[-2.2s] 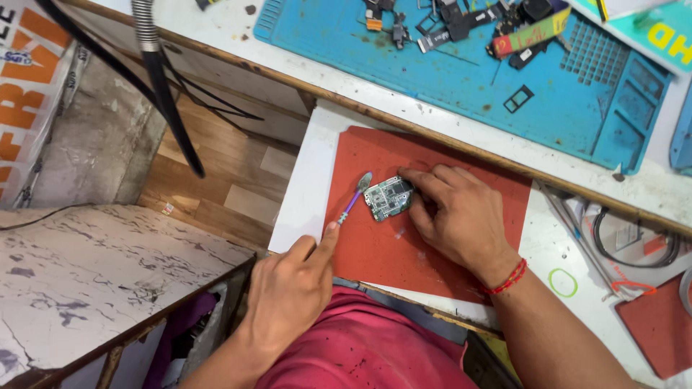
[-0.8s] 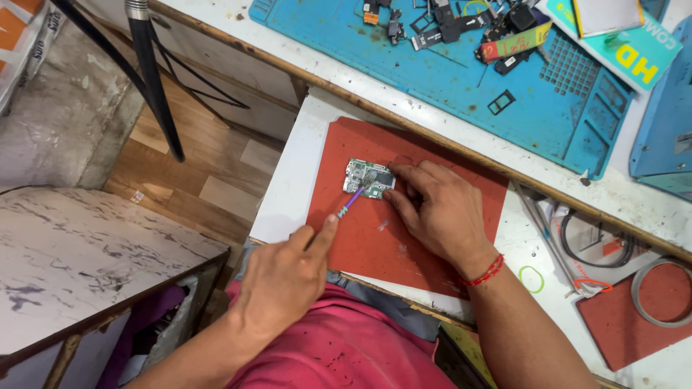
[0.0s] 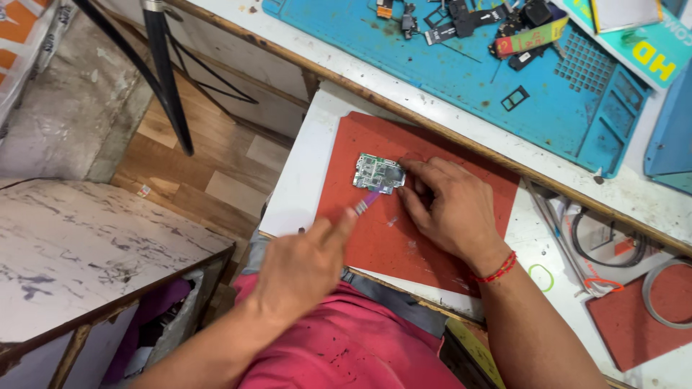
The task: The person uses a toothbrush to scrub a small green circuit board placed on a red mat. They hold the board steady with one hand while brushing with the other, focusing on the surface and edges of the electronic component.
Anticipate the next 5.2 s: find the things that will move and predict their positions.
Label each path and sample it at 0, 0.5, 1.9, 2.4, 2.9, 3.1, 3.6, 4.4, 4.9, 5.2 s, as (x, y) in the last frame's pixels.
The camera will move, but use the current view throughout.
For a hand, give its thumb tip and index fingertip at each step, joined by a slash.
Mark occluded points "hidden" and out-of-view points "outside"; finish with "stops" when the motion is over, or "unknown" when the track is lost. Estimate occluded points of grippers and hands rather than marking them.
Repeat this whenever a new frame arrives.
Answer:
purple and teal toothbrush: (358, 211) (360, 207) (354, 217) (354, 221) (355, 192) (332, 192) (352, 170) (338, 170) (345, 176) (337, 202)
left hand: (335, 244)/(345, 212) (333, 240)/(351, 208) (326, 263)/(340, 221) (328, 269)/(344, 221) (316, 222)/(346, 190) (286, 204)/(327, 189) (303, 163)/(345, 166) (284, 170)/(336, 166) (321, 218)/(334, 186) (319, 241)/(330, 207)

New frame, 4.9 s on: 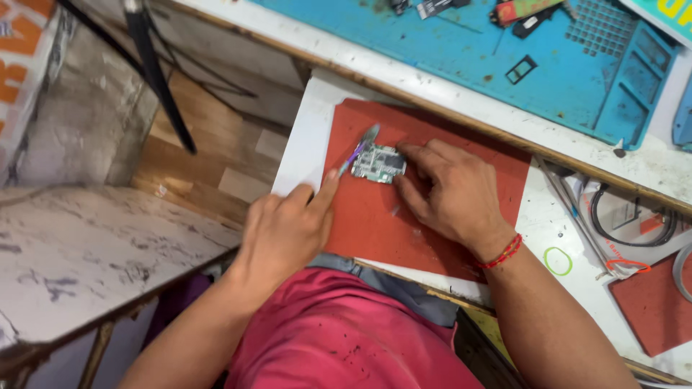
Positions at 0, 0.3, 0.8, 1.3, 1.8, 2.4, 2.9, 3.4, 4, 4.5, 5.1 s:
purple and teal toothbrush: (341, 171) (335, 198) (357, 211) (336, 193) (339, 203) (346, 202) (357, 218) (345, 199) (344, 183) (340, 202) (344, 177)
left hand: (321, 216)/(330, 183) (320, 239)/(328, 204) (333, 242)/(343, 207) (324, 234)/(334, 201) (326, 244)/(333, 211) (327, 237)/(337, 206) (333, 239)/(341, 211) (326, 233)/(334, 200) (327, 233)/(334, 196) (324, 239)/(332, 204) (327, 222)/(334, 188)
right hand: (402, 178)/(401, 151) (398, 172)/(397, 147) (397, 175)/(401, 149) (386, 186)/(395, 149) (395, 187)/(397, 154) (400, 180)/(397, 155) (399, 181)/(400, 158) (399, 182)/(398, 156) (402, 179)/(401, 156) stops

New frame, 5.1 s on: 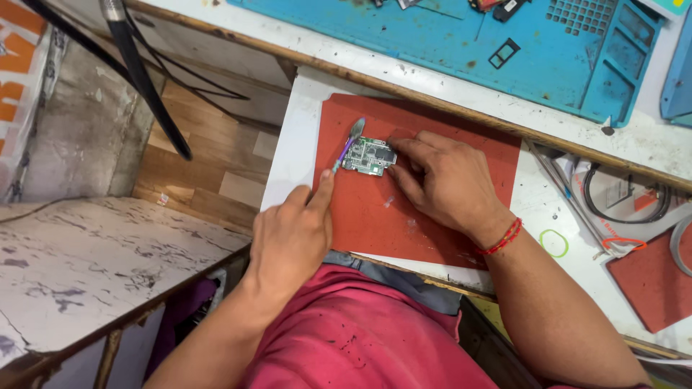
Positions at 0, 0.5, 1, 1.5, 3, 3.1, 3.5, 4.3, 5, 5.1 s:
purple and teal toothbrush: (334, 168) (333, 179) (344, 171) (414, 166) (376, 197) (403, 171) (383, 183) (393, 175) (406, 177) (373, 196)
small green circuit board: (369, 156) (368, 153) (363, 156) (360, 166) (354, 167) (356, 170) (361, 167) (357, 169) (362, 179) (364, 169)
left hand: (319, 214)/(325, 179) (316, 224)/(323, 184) (335, 209)/(335, 174) (352, 189)/(334, 161) (354, 199)/(335, 161) (357, 201)/(336, 162) (356, 200)/(338, 165) (355, 195)/(331, 167) (355, 204)/(333, 166) (352, 201)/(332, 164)
right hand: (394, 170)/(392, 145) (393, 166)/(391, 142) (386, 167)/(390, 145) (417, 165)/(391, 141) (399, 236)/(375, 200) (422, 209)/(403, 171) (413, 227)/(383, 184) (412, 217)/(393, 176) (414, 222)/(398, 180) (406, 239)/(377, 197)

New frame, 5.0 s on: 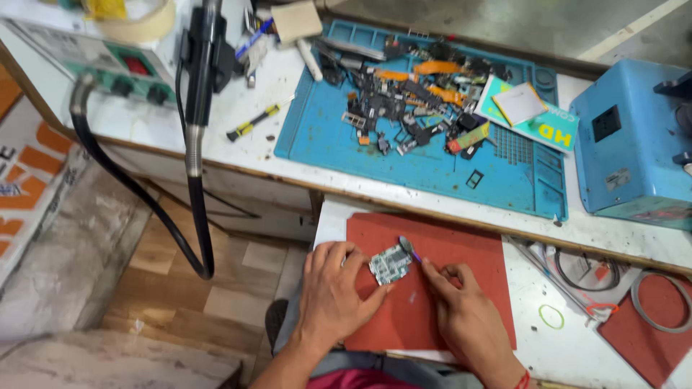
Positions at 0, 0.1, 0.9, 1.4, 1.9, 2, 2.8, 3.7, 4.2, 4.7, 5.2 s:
purple and teal toothbrush: (419, 261) (395, 279) (410, 272) (400, 276) (402, 267) (408, 262) (394, 285) (396, 275) (405, 281) (403, 275) (398, 270)
left hand: (387, 287)/(367, 256) (383, 284)/(365, 255) (384, 280)/(365, 256) (381, 282)/(365, 256) (383, 282)/(368, 257) (383, 283)/(368, 257) (379, 284)/(362, 240) (384, 282)/(371, 252) stops
right hand: (431, 298)/(414, 264) (427, 314)/(400, 280) (441, 310)/(413, 273) (428, 307)/(401, 276) (438, 293)/(405, 269) (434, 286)/(405, 261) (433, 327)/(400, 284) (428, 310)/(400, 272) (431, 320)/(410, 281) (434, 315)/(409, 276) (423, 308)/(402, 272)

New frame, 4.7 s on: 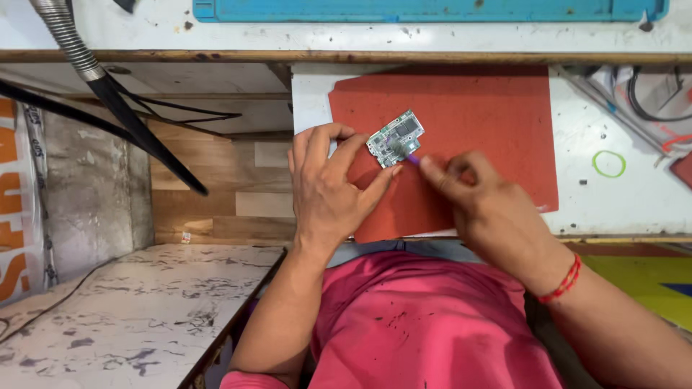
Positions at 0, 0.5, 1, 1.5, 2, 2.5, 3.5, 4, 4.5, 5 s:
purple and teal toothbrush: (418, 162) (412, 157) (423, 127) (416, 145) (405, 162) (409, 156) (416, 175) (389, 143) (419, 152) (405, 153)
left hand: (393, 171)/(365, 140) (388, 170)/(366, 140) (388, 169)/(363, 142) (393, 175)/(365, 144) (391, 170)/(366, 143) (388, 172)/(361, 145) (395, 174)/(368, 141) (385, 173)/(362, 127) (390, 173)/(370, 143) (387, 174)/(368, 144)
right hand: (464, 203)/(425, 163) (449, 197)/(417, 159) (448, 159)/(428, 127) (455, 180)/(420, 141) (452, 197)/(410, 161) (455, 189)/(415, 155) (463, 207)/(417, 170) (432, 179)/(397, 143) (470, 194)/(425, 149) (449, 202)/(414, 152)

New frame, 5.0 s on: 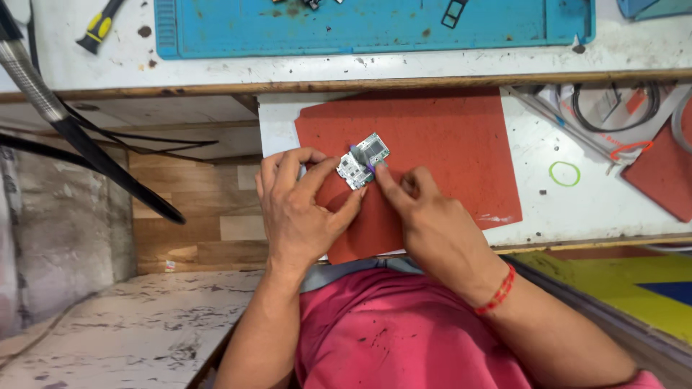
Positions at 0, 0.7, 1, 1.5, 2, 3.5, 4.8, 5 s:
purple and teal toothbrush: (374, 171) (384, 163) (370, 183) (376, 171) (388, 152) (383, 163) (359, 182) (383, 155)
left hand: (357, 191)/(338, 164) (358, 195)/(333, 169) (361, 194)/(336, 162) (360, 193)/(336, 167) (359, 194)/(336, 170) (359, 198)/(336, 172) (354, 193)/(325, 153) (360, 199)/(328, 158)
right hand: (418, 216)/(383, 169) (414, 196)/(387, 157) (414, 213)/(373, 177) (421, 206)/(385, 168) (421, 179)/(393, 148) (433, 198)/(385, 162) (406, 206)/(366, 178) (416, 185)/(384, 153)

